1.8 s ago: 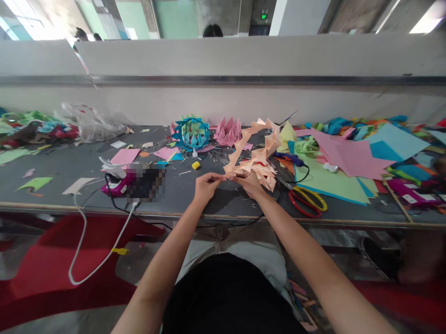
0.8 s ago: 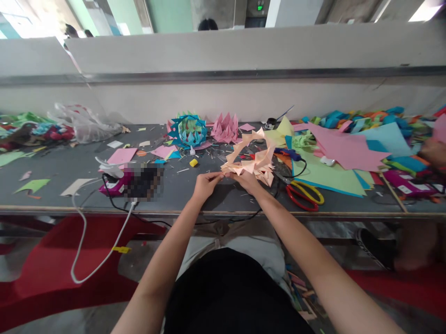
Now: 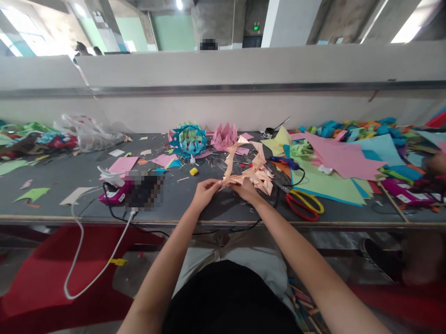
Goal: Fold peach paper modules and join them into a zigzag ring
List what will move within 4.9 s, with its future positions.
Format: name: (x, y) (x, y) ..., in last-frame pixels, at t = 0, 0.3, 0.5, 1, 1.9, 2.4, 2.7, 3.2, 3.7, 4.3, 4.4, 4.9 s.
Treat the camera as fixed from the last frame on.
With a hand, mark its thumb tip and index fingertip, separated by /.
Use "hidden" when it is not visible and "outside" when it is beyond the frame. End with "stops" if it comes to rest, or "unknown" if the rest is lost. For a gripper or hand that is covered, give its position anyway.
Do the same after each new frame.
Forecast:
peach paper zigzag ring: (245, 161) (239, 183) (241, 177) (229, 189) (224, 154) (221, 169) (223, 170) (223, 166) (218, 201) (223, 155) (221, 155) (227, 151)

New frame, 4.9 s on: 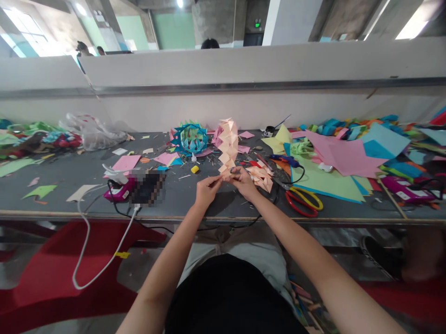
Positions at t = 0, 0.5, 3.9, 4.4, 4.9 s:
peach paper zigzag ring: (228, 148) (235, 152) (233, 190) stops
left hand: (223, 180)/(223, 177) (224, 182)/(226, 183) (211, 178)/(212, 176) (212, 173)/(214, 175) (218, 167)/(220, 172)

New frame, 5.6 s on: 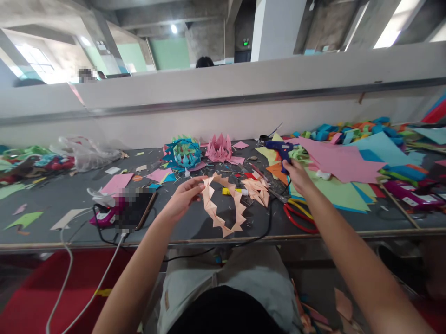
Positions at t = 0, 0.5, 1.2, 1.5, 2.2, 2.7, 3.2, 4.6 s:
peach paper zigzag ring: (224, 204) (219, 206) (221, 205) (219, 205) (216, 192) (213, 187) (216, 182) (221, 183)
blue hot glue gun: (281, 150) (285, 167) (288, 169) (288, 169) (285, 160) (244, 195) (240, 199) (248, 197)
red and yellow scissors: (298, 212) (298, 212) (326, 192) (319, 201) (332, 204) stops
left hand: (206, 185)/(208, 178) (199, 195)/(199, 190) (199, 196)/(200, 191) (199, 196)/(200, 191) (199, 181)/(198, 174) (201, 180)/(202, 175) (208, 179)/(208, 174) (211, 180)/(212, 174)
right hand: (282, 159)/(280, 163) (286, 173)/(290, 173) (318, 197)/(328, 191) (312, 186)/(316, 187) (283, 170)/(284, 169) (247, 197)/(250, 190) (246, 198)/(244, 194) (256, 196)/(254, 193)

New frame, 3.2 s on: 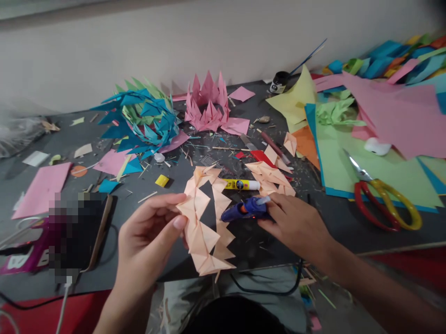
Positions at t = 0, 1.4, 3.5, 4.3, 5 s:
peach paper zigzag ring: (206, 221) (217, 219) (217, 238) (223, 280) (223, 286)
blue hot glue gun: (248, 210) (261, 205) (348, 149) stops
left hand: (186, 215)/(184, 199) (195, 215)/(195, 197) (201, 233)/(200, 214) (207, 293)/(204, 259) (208, 302)/(206, 266)
right hand: (261, 212)/(255, 202) (279, 211)/(273, 200) (286, 136)/(282, 133) (275, 247)/(262, 239) (271, 259)/(260, 241)

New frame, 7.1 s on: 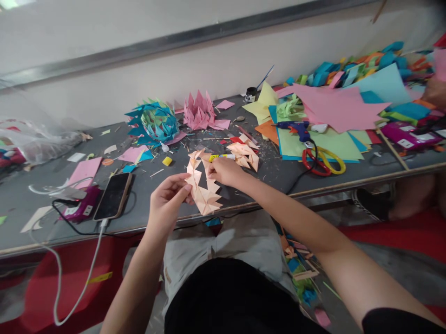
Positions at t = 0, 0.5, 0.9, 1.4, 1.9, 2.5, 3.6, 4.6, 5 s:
peach paper zigzag ring: (203, 182) (203, 184) (204, 186) (208, 188) (209, 187) (216, 182) (216, 182) (219, 182) (220, 180)
left hand: (191, 186)/(189, 176) (191, 187)/(190, 178) (191, 188)/(190, 181) (197, 191)/(198, 183) (198, 193)/(197, 183) (202, 187)/(208, 182) (206, 189)/(211, 181) stops
right hand: (211, 175)/(210, 177) (209, 179)/(210, 182) (210, 180)/(211, 182) (215, 181)/(212, 184) (216, 181)/(213, 184) (218, 179)/(216, 184) (220, 187)/(213, 186) (220, 194)/(217, 187) (219, 192)/(217, 186)

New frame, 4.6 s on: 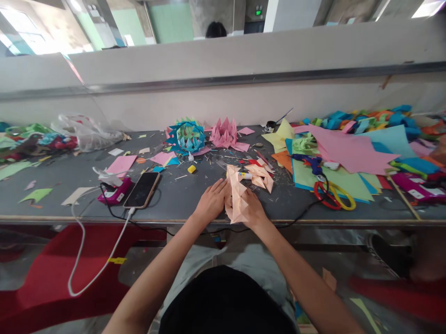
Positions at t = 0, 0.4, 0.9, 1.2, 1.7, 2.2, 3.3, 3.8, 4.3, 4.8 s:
peach paper zigzag ring: (236, 194) (237, 192) (237, 193) (238, 193) (237, 193) (237, 194) (240, 200) (232, 184) (235, 185) (233, 210)
left hand: (226, 197)/(232, 189) (227, 198)/(232, 192) (226, 197)/(232, 188) (226, 198)/(233, 192) (225, 197)/(230, 196) (224, 197)/(229, 198) (229, 192)/(230, 188) (232, 188)/(231, 188) (240, 192)/(236, 181) (237, 188)/(235, 184)

